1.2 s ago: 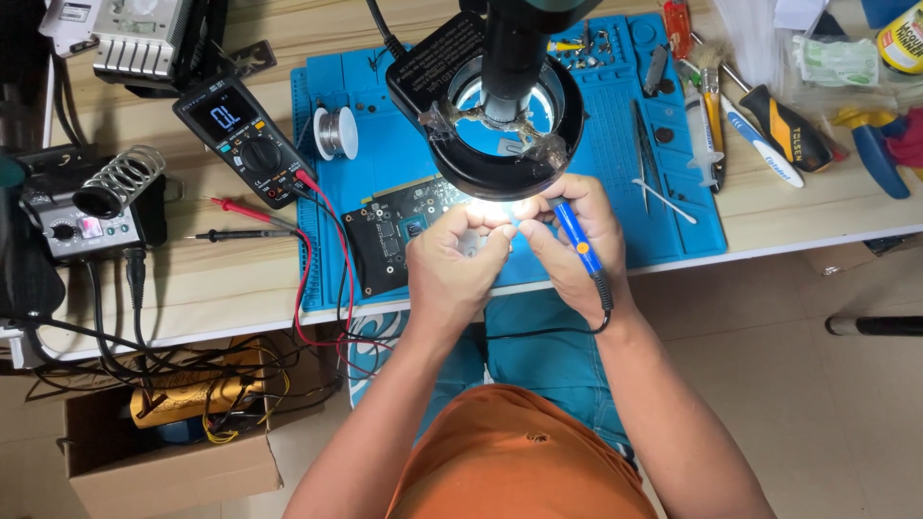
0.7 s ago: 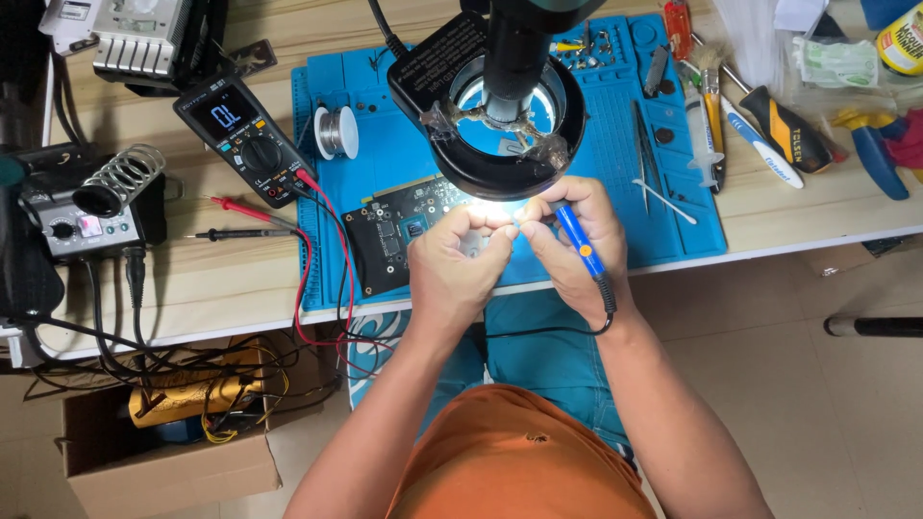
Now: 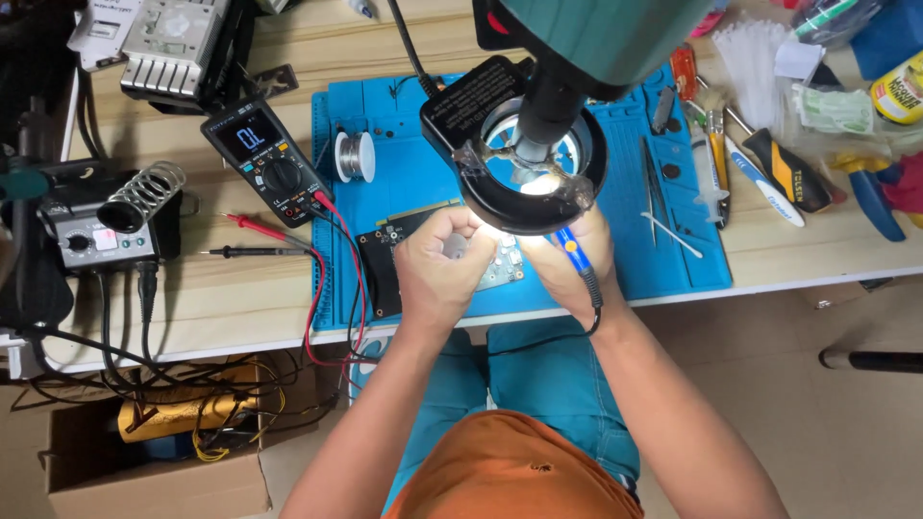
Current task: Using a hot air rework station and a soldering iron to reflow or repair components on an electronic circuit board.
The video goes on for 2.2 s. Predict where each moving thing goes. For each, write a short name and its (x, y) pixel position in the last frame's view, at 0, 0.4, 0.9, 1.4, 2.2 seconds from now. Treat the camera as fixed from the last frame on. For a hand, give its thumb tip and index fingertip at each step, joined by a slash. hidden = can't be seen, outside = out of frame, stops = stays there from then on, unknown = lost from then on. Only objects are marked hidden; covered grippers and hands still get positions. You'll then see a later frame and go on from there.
right hand: (505, 203)/(521, 185) (498, 224)/(508, 187) (493, 226)/(503, 183) (497, 223)/(508, 188) (501, 212)/(512, 187)

